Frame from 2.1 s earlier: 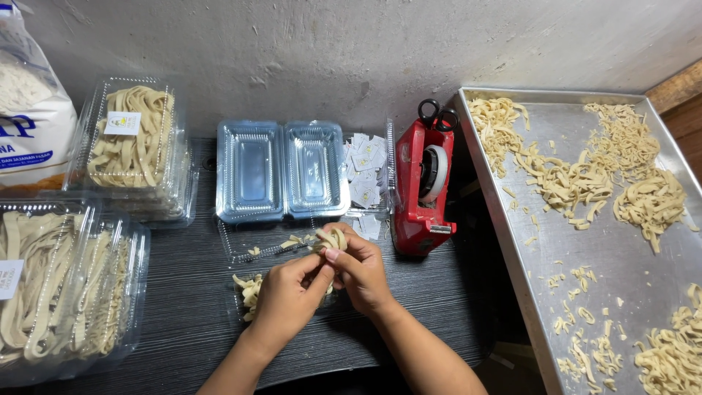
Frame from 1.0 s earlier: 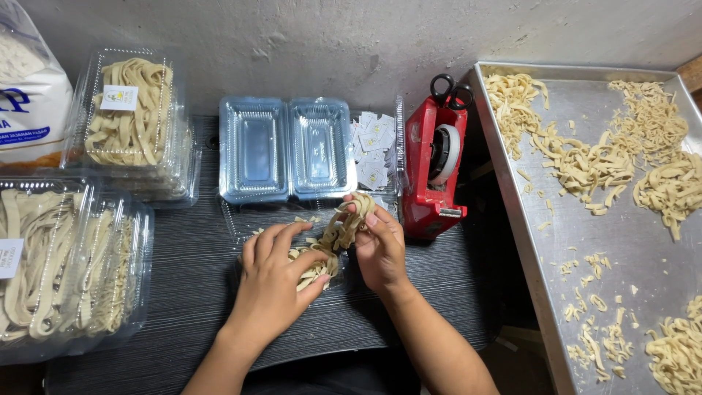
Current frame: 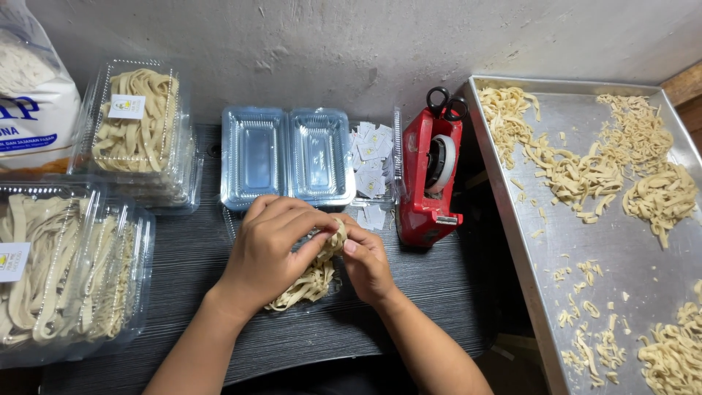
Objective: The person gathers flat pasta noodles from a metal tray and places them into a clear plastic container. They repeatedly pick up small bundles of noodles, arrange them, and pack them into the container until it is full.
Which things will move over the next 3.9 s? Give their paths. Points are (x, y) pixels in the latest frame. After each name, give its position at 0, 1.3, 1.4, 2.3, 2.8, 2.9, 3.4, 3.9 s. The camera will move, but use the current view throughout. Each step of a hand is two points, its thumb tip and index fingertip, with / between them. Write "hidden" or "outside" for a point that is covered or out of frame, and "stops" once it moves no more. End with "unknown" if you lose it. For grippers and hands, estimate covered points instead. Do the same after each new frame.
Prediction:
bundle of flat pasta noodles: (332, 238) (320, 248) (318, 246) (334, 231) (342, 230) (341, 229) (330, 241) (332, 246)
left hand: (328, 233)/(333, 227) (316, 233)/(318, 232) (313, 230)/(317, 227) (322, 265)/(324, 257) (320, 266)/(332, 258) (315, 265)/(327, 252) (322, 228)/(327, 222) (337, 227)/(341, 207)
right hand: (345, 244)/(324, 241) (321, 260)/(320, 260) (317, 259)/(318, 264) (330, 241)/(323, 241) (340, 234)/(330, 229) (340, 234)/(330, 228) (336, 245)/(323, 249) (331, 253)/(326, 259)

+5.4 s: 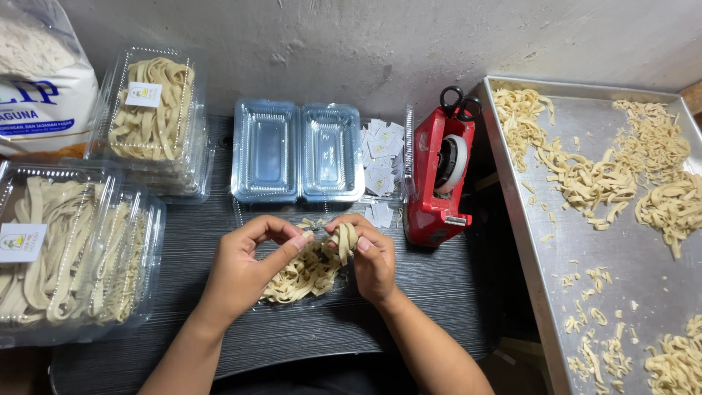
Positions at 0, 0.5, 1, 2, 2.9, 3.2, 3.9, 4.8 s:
bundle of flat pasta noodles: (343, 240) (332, 244) (341, 234) (351, 240) (320, 258) (356, 241) (355, 225) (322, 241)
left hand: (305, 243)/(301, 240) (324, 259)/(322, 255) (332, 279)/(321, 270) (289, 224)/(292, 216) (495, 88)/(505, 50) (306, 228)/(316, 217) (288, 264)/(283, 259) (312, 232)/(314, 224)
right hand: (358, 243)/(333, 245) (349, 250)/(326, 259) (354, 239)/(336, 240) (369, 235)/(353, 243) (323, 255)/(305, 243) (362, 237)/(342, 231) (374, 217)/(354, 213) (325, 249)/(315, 252)

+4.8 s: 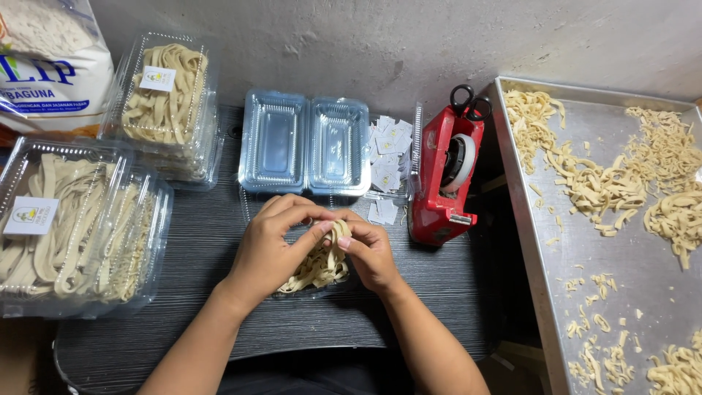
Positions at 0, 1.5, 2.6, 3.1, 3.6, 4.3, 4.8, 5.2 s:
bundle of flat pasta noodles: (337, 235) (336, 223) (351, 222) (351, 219) (339, 225) (334, 223) (333, 227) (347, 219)
left hand: (328, 225)/(330, 217) (337, 255)/(324, 245) (296, 294)/(291, 278) (299, 273)/(295, 273) (310, 223)/(313, 204) (333, 233)/(338, 213) (328, 252)/(326, 213) (296, 263)/(291, 250)
right hand: (339, 243)/(328, 245) (340, 224)/(328, 229) (362, 221)/(349, 214) (364, 218)/(349, 203) (347, 233)/(336, 233) (343, 241)/(326, 234) (344, 237)/(326, 235) (357, 218)/(346, 219)

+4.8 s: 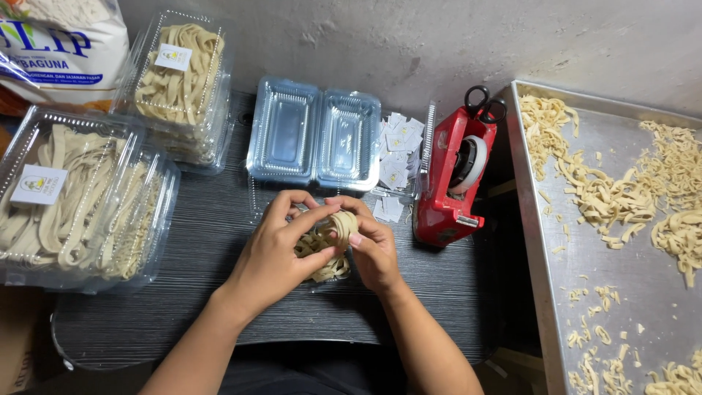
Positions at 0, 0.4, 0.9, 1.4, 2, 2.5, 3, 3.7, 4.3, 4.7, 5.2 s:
bundle of flat pasta noodles: (340, 228) (355, 220) (348, 226) (345, 227) (356, 226) (362, 224) (358, 225) (350, 229) (343, 226) (339, 223) (344, 226)
left hand: (333, 253)/(335, 214) (299, 261)/(295, 248) (321, 236)/(321, 227) (349, 232)/(352, 223) (295, 240)/(295, 232) (302, 288)/(289, 285) (304, 272)/(293, 271) (308, 225)/(306, 223) (336, 259)/(334, 254) (346, 259)/(339, 259) (330, 250)/(330, 236)
right hand: (350, 239)/(332, 236) (365, 220)/(353, 221) (356, 227)/(343, 226) (353, 239)/(334, 229) (364, 230)/(349, 220) (376, 222)/(357, 214) (373, 222)/(352, 213) (367, 230)/(346, 230) (359, 235)/(343, 235) (342, 238)/(339, 238) (350, 239)/(344, 239)

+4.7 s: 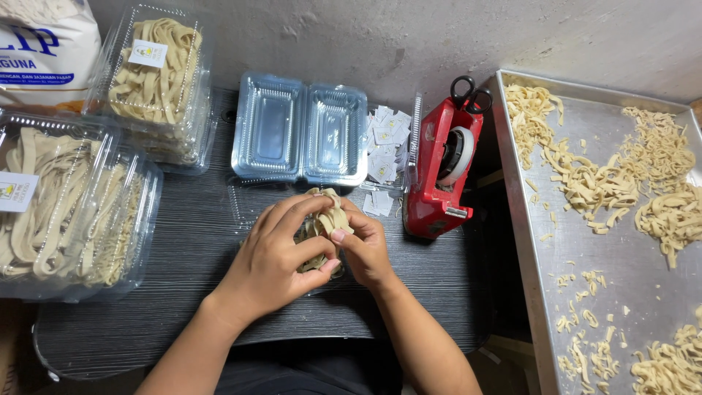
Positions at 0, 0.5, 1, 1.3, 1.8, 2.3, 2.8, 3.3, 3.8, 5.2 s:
bundle of flat pasta noodles: (327, 219) (333, 222) (334, 228) (328, 230) (332, 230) (352, 218) (357, 214) (361, 214) (350, 217) (337, 231)
left hand: (335, 255)/(328, 256) (319, 246)/(318, 233) (316, 219)/(324, 211) (314, 210)/(313, 209) (296, 219)/(298, 211) (299, 243)/(297, 242) (308, 245)/(307, 220) (313, 272)/(307, 258) (320, 253)/(314, 252) (320, 197)/(324, 188)
right hand: (331, 234)/(329, 235) (339, 234)/(333, 235) (338, 238)/(333, 239) (335, 243)/(330, 244) (339, 238)/(333, 242) (372, 214)/(350, 202) (381, 207)/(356, 187) (387, 211)/(361, 189) (366, 218)/(349, 200) (335, 243)/(336, 247)

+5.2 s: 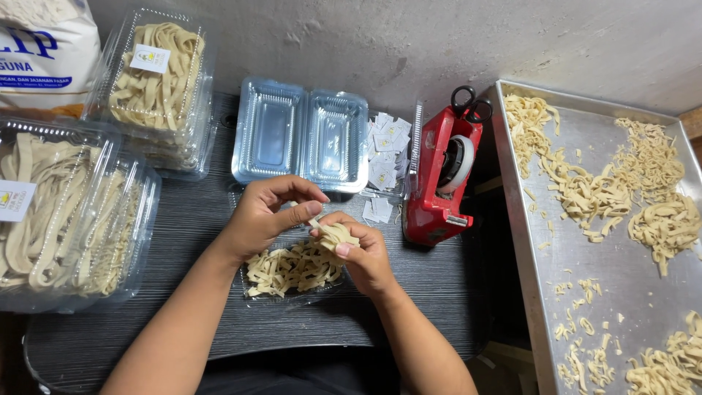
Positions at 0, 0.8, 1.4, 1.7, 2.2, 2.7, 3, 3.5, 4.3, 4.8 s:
bundle of flat pasta noodles: (337, 237) (362, 213) (403, 204) (466, 190) (477, 201) (476, 201) (418, 199) (383, 187) (372, 199) (373, 202)
left hand: (320, 203)/(325, 193) (305, 241)/(303, 235) (335, 293)/(332, 280) unknown
right hand: (335, 248)/(335, 252) (383, 209)/(360, 193) (433, 201)/(401, 179) (512, 196)/(467, 159) (520, 205)/(469, 172) (515, 203)/(466, 173) (440, 196)/(410, 169) (387, 199)/(366, 173) (378, 213)/(357, 201) (374, 216)/(353, 198)

